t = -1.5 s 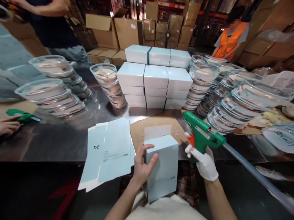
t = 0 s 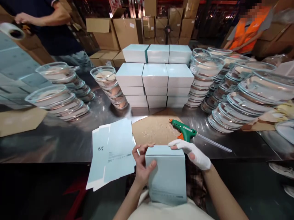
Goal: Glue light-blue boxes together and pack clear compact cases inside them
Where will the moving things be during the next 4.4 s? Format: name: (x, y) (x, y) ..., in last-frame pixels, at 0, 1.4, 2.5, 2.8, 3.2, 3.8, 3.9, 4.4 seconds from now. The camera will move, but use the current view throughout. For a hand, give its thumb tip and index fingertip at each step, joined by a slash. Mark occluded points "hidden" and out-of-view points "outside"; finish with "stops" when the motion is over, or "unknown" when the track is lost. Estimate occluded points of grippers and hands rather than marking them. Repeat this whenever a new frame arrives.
light-blue cardboard box: (166, 174) hidden (165, 147) (155, 160) (154, 162) (163, 147) (161, 148) (159, 149)
clear oval compact case: (267, 89) (267, 89) (222, 133) (186, 153) (183, 151) (161, 150) (163, 149) hidden
right hand: (183, 155)/(169, 147) (225, 103)/(223, 96) (231, 141)/(231, 126) (187, 141)/(171, 147) (188, 123)/(176, 98) (200, 159)/(198, 134) (190, 173)/(183, 145) (187, 140)/(183, 139)

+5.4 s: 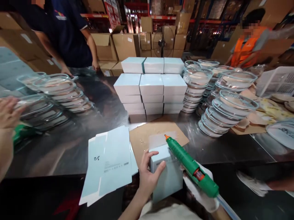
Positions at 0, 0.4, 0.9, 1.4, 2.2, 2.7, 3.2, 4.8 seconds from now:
green hot glue gun: (193, 168) (182, 165) (185, 140) (184, 139) (184, 139) (184, 139) (170, 137) (183, 138)
light-blue cardboard box: (165, 171) (166, 172) (163, 171) (166, 177) (158, 162) (175, 74) stops
light-blue cardboard box: (109, 159) (109, 159) (109, 159) (109, 159) (109, 159) (109, 159) (105, 163) (166, 167)
left hand: (163, 161)/(157, 155) (163, 164)/(158, 158) (156, 162)/(150, 157) (154, 163)/(144, 152) (136, 143)/(134, 138) (128, 157)/(119, 148) (100, 154)/(91, 158) (162, 192)/(153, 176)
right hand: (183, 172)/(184, 169) (178, 171)/(181, 172) (185, 140)/(182, 147) (183, 155)/(167, 149) (174, 173)/(172, 177) (179, 85)/(179, 73) (172, 131)/(170, 127) (185, 183)/(174, 156)

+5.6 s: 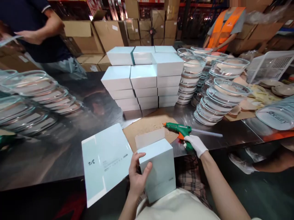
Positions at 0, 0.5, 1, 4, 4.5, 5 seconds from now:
green hot glue gun: (181, 130) (183, 139) (186, 151) (180, 132) stops
light-blue cardboard box: (157, 168) (165, 167) (164, 165) hidden hidden (159, 145)
clear oval compact case: (231, 89) (231, 89) (231, 89) (239, 88) (192, 123) (158, 147)
left hand: (147, 161)/(144, 156) (160, 154)/(156, 148) (158, 156)/(154, 151) unknown

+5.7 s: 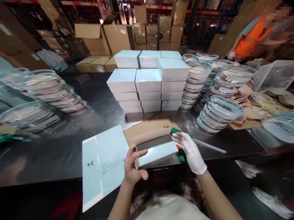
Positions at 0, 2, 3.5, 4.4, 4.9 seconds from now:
green hot glue gun: (177, 134) hidden (180, 139) stops
light-blue cardboard box: (156, 150) (159, 170) (146, 67) (148, 70) (148, 70)
light-blue cardboard box: (105, 164) (105, 164) (105, 164) (151, 182) (154, 190)
left hand: (148, 177)/(144, 153) (152, 161)/(148, 157) (113, 158)/(93, 149) (140, 175)/(138, 168) (151, 208)/(151, 176)

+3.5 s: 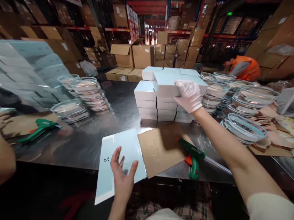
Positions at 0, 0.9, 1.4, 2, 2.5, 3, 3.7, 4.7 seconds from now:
green hot glue gun: (192, 154) (192, 154) (192, 154) (192, 154) (191, 153) (217, 166) (204, 163) (195, 150)
light-blue cardboard box: (120, 160) (164, 190) (163, 202) (175, 182) (172, 186) (172, 186) (173, 186) (174, 194)
left hand: (132, 158)/(116, 148) (153, 181)/(151, 174) outside/(160, 188) (162, 197)/(156, 182) (164, 178)/(161, 170) unknown
right hand: (176, 99)/(175, 85) (183, 165)/(179, 161) (198, 208)/(183, 201) (192, 178)/(188, 169) (190, 164)/(196, 167) (200, 175)/(200, 172) (195, 169)/(199, 174) (186, 185)/(176, 174)

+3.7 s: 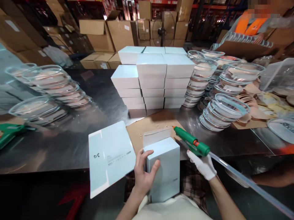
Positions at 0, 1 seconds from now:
green hot glue gun: (192, 143) (182, 133)
light-blue cardboard box: (163, 168) (164, 175)
left hand: (156, 159)/(152, 153) (152, 165)/(151, 161)
right hand: (184, 150)/(188, 153) (174, 166)/(165, 158)

